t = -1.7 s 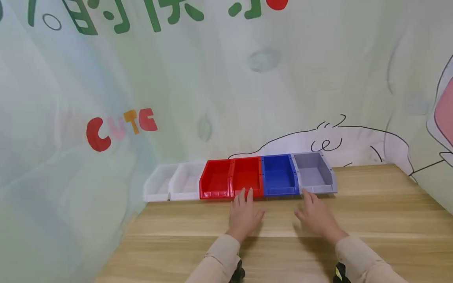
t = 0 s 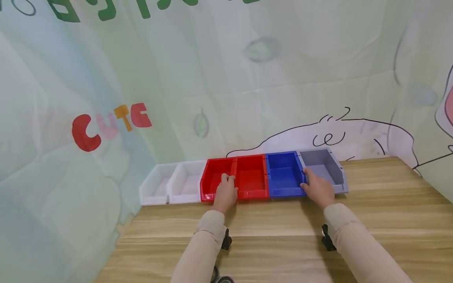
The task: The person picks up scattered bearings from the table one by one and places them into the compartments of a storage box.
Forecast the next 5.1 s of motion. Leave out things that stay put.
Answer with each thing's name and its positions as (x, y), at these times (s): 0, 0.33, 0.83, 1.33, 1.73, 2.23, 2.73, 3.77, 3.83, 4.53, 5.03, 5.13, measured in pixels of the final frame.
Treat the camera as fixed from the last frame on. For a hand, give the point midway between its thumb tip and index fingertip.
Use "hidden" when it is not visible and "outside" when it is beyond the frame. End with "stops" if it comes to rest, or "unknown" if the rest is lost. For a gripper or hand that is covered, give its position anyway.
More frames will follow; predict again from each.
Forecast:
row of joined colored storage bins: (243, 178) (246, 181) (250, 185) (258, 190) (265, 196) (272, 199) (281, 202) stops
left hand: (230, 184) (232, 189) (235, 193) (242, 198) (249, 204) (257, 208) (267, 212) stops
right hand: (294, 176) (298, 180) (304, 186) (315, 193) (326, 200) (336, 205) (350, 210) outside outside outside outside (388, 279)

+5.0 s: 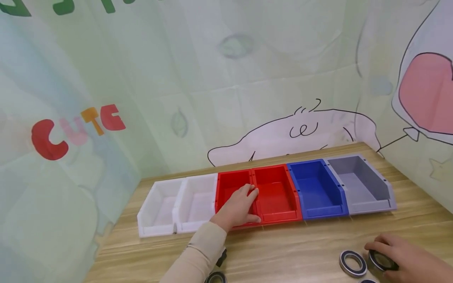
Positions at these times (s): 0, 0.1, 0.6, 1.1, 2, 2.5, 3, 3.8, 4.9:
black and silver ring bearing: (383, 260) (383, 254) (379, 215) (369, 196) (352, 186) (349, 183) (350, 184) stops
right hand: (359, 260) (362, 254) (358, 217) (350, 199) (340, 186) (338, 185) unknown

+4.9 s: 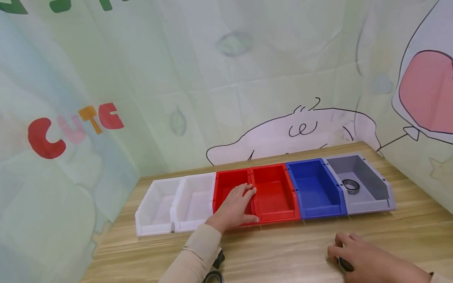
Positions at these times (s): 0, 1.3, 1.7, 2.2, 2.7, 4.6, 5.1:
black and silver ring bearing: (346, 263) (340, 230) (329, 211) (321, 199) (310, 192) (308, 188) (308, 188)
right hand: (325, 267) (322, 234) (312, 214) (304, 202) (296, 192) unknown

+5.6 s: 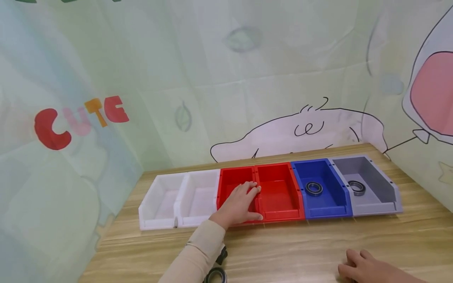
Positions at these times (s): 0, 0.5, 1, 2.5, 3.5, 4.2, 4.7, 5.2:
black and silver ring bearing: hidden (329, 265) (292, 218) hidden hidden hidden hidden hidden
black and silver ring bearing: (215, 278) (215, 278) (215, 278) (215, 278) (215, 278) (221, 278) (221, 273) (225, 246)
left hand: (252, 202) (252, 202) (253, 202) (252, 204) (217, 255) (225, 281) (227, 274) (226, 245)
right hand: outside (307, 271) (278, 221) (259, 194) (248, 200) stops

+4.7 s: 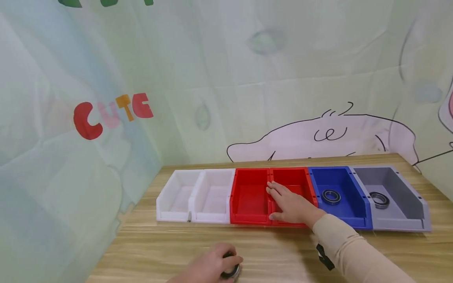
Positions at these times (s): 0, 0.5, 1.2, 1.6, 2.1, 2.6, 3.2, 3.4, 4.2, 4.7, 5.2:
black and silver ring bearing: (230, 270) (235, 243) (245, 217) (252, 205) (256, 200) (259, 199) (259, 200) (261, 200) (255, 200) stops
black and silver ring bearing: (208, 265) (208, 265) (208, 265) (208, 265) (208, 265) (208, 265) (208, 265) (208, 265) (208, 265) (214, 263) (217, 261)
left hand: (235, 270) (236, 243) (243, 216) (248, 205) (251, 201) (252, 202) (253, 200) (255, 197) (232, 225) (213, 263) (212, 265)

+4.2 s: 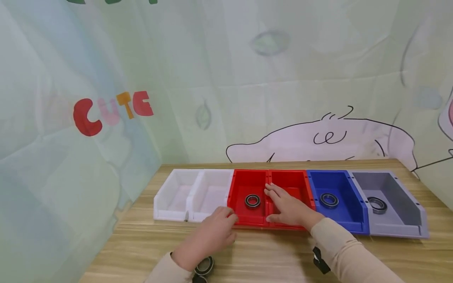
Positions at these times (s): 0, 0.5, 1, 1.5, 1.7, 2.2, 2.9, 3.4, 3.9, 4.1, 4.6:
black and silver ring bearing: (204, 265) (209, 263) (213, 261) (210, 251) (208, 239) (211, 210) (220, 197) (221, 196) (220, 197) (217, 198) (217, 198)
left hand: (228, 226) (209, 263) (207, 265) (207, 250) (206, 237) (208, 209) (215, 196) (215, 197) (214, 192) (209, 198) (198, 247)

